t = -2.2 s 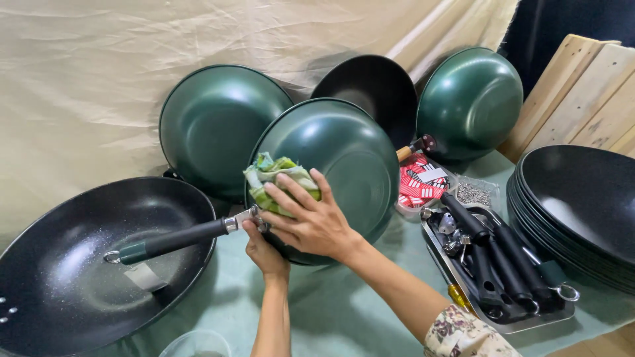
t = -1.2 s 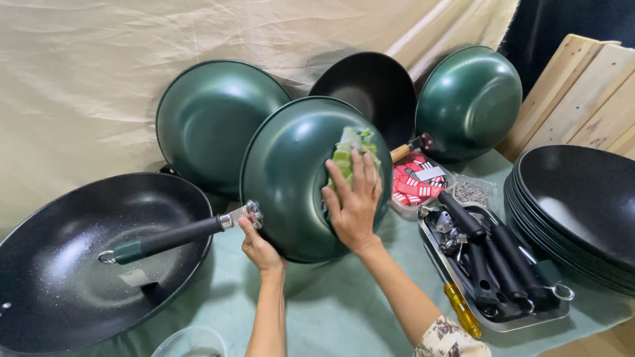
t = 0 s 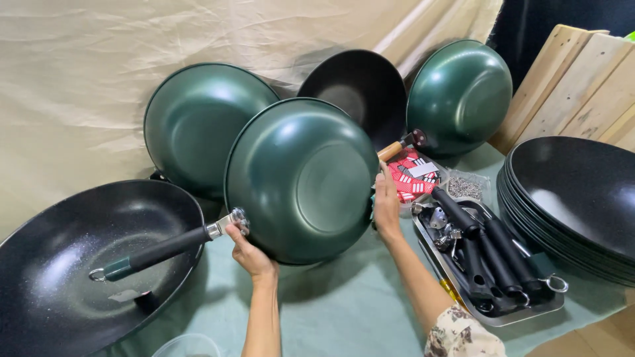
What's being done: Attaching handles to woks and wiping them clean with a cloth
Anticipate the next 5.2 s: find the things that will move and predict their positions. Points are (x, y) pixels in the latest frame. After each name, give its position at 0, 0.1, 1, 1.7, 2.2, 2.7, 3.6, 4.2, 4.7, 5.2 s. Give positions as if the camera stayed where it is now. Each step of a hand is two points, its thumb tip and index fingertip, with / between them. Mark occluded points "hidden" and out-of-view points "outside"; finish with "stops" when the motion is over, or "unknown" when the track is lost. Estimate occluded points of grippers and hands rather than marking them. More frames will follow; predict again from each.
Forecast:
green wok with black and green handle: (303, 180) (302, 179) (305, 176) (306, 178) (306, 178) (302, 181) (316, 184) (324, 187) (340, 217) (349, 269)
green patterned cloth: (377, 190) (376, 177) (245, 182) (380, 193) (293, 170) (377, 189) (293, 98) (373, 114) (428, 167) (448, 261)
left hand: (225, 220)/(251, 232) (225, 218)/(252, 231) (228, 216)/(255, 219) (228, 217)/(256, 226) (228, 219)/(256, 224) (227, 221)/(251, 226) (235, 225)/(263, 231) (232, 228)/(257, 239) (236, 259)/(255, 241) (237, 275)/(248, 250)
right hand: (379, 173)/(382, 159) (363, 181)/(376, 161) (223, 221)/(228, 214) (389, 177)/(384, 166) (266, 212)/(259, 189) (373, 192)/(377, 173) (253, 129)/(263, 125) (354, 99)/(353, 101) (416, 148)/(410, 153) (454, 280)/(441, 260)

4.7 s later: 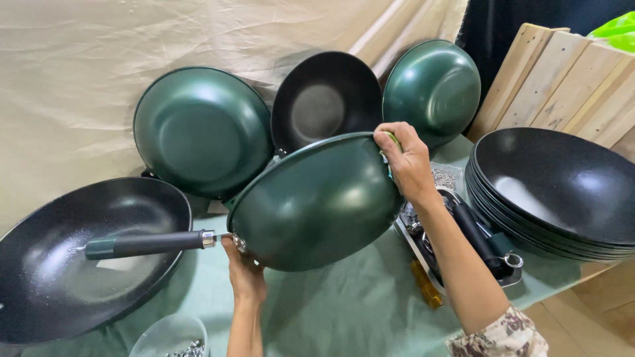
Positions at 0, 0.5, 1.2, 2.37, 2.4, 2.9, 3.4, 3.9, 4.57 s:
green wok with black and green handle: (317, 201) (325, 246) (323, 245) (310, 189) (309, 187) (307, 185) (310, 187) stops
green patterned cloth: (391, 151) (409, 233) (392, 267) (369, 223) (368, 222) (352, 235) (307, 225) (305, 213) (264, 208)
left hand: (224, 243)/(243, 228) (225, 257)/(235, 236) (268, 263)/(267, 254) (283, 250)/(275, 240) (285, 249)/(276, 240) (280, 247)/(273, 238) (283, 250)/(279, 242) stops
right hand: (379, 134)/(376, 139) (412, 248)/(404, 233) (385, 300)/(385, 288) (356, 255)/(350, 240) (355, 253)/(350, 239) (346, 261)/(332, 250) (307, 249)/(302, 241) (317, 232)/(304, 226) (274, 229)/(274, 227)

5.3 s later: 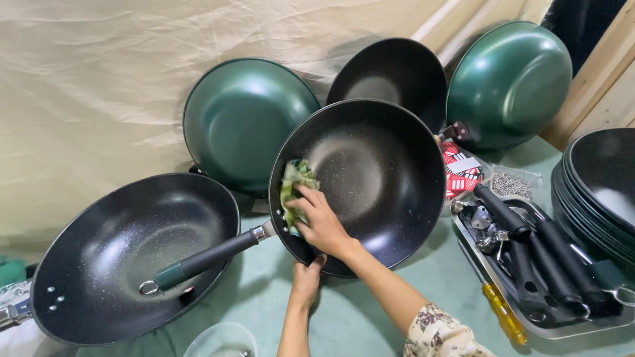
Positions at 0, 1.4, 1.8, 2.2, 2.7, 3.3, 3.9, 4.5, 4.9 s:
green patterned cloth: (298, 188) (376, 112) (417, 193) (384, 208) (346, 217) (316, 215) (342, 169) (388, 170) (335, 224)
right hand: (299, 223)/(288, 206) (381, 132)/(366, 124) (415, 230)/(407, 208) (394, 237)/(376, 227) (365, 244)/(342, 234) (320, 247)/(305, 234) (337, 206)/(333, 176) (366, 204)/(375, 173) (335, 260)/(325, 235)

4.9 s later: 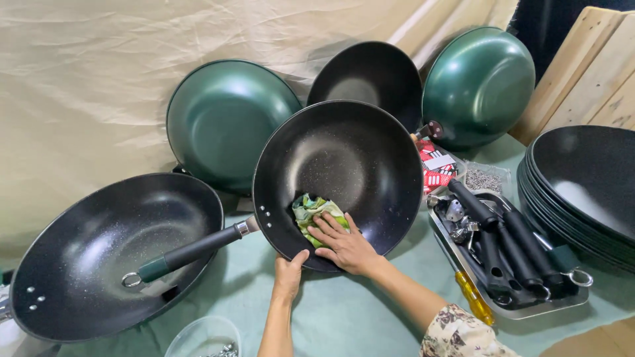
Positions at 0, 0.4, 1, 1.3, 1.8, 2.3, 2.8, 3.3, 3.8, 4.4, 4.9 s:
green wok with black and green handle: (337, 185) (341, 186) (341, 185) (339, 187) (344, 187) (350, 191) (355, 190) (351, 190) stops
green patterned cloth: (317, 217) (313, 229) (311, 214) (306, 204) (294, 193) (376, 107) (354, 229) (224, 228) (252, 225) (320, 225) (323, 150)
left hand: (307, 251)/(300, 240) (308, 251)/(303, 243) (301, 243)/(292, 239) (297, 245)/(288, 236) (298, 246)/(291, 237) (302, 248)/(296, 242) (305, 244)/(304, 249) (301, 250)/(298, 257) (304, 249)/(300, 254) (300, 251)/(297, 249) (303, 244)/(302, 256)
right hand: (317, 252)/(308, 228) (323, 258)/(310, 245) (309, 242)/(300, 225) (308, 234)/(295, 215) (298, 225)/(285, 208) (373, 139)/(355, 117) (356, 259)/(343, 242) (243, 268)/(217, 257) (271, 256)/(256, 250) (335, 248)/(313, 241) (330, 177)/(311, 156)

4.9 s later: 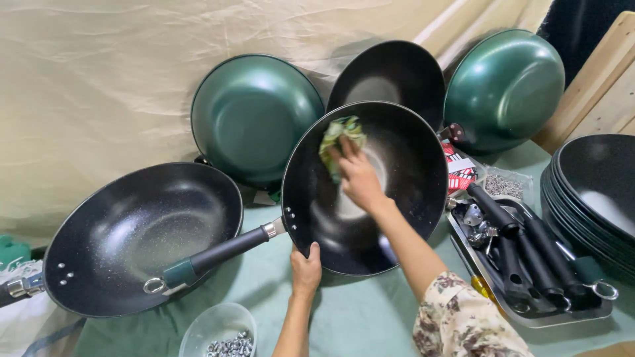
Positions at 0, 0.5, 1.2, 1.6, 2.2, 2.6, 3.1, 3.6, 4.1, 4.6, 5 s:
green wok with black and green handle: (364, 188) (353, 185) (350, 184) (350, 185) (348, 186) (344, 177) (344, 165) (238, 184) (142, 228) (141, 236) (146, 237)
green patterned cloth: (341, 142) (401, 190) (387, 239) (443, 250) (450, 266) stops
left hand: (315, 235)/(313, 247) (309, 243)/(306, 245) (308, 242)/(303, 239) (309, 242)/(303, 238) (307, 243)/(302, 239) (301, 239)/(300, 238) (296, 243)/(288, 230) (182, 277)/(178, 284) (84, 307)/(83, 307) (76, 304)/(80, 307) (69, 297)/(54, 298)
right hand: (345, 171)/(328, 148) (405, 223)/(391, 207) (397, 270)/(375, 252) (456, 286)/(434, 261) (406, 234)/(414, 215) (409, 230)/(425, 206) (418, 226)/(430, 198) (337, 242)/(352, 204) (231, 242)/(248, 210) (218, 244)/(231, 221) (219, 248)/(239, 228)

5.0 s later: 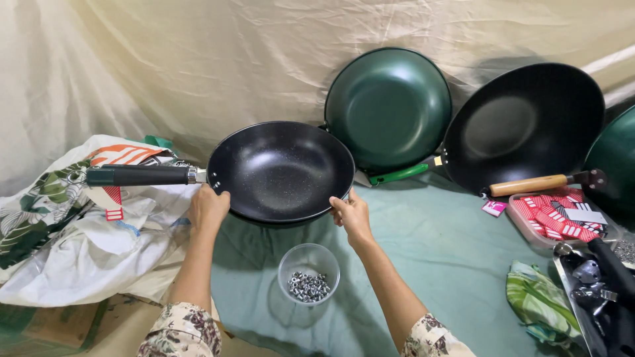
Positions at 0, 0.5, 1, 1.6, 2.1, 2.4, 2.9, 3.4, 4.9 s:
green wok with black and green handle: (281, 172) (281, 169) (374, 172) stops
green wok with black interior and no handle: outside outside outside outside outside outside outside outside (505, 202)
left hand: (223, 194)/(211, 192) (218, 182)/(209, 186) (443, 209)/(452, 203) outside outside outside outside outside (486, 292)/(485, 274)
right hand: (332, 200)/(347, 192) (332, 198)/(350, 188) (503, 228)/(503, 212) outside outside outside outside outside (468, 137)/(465, 138)

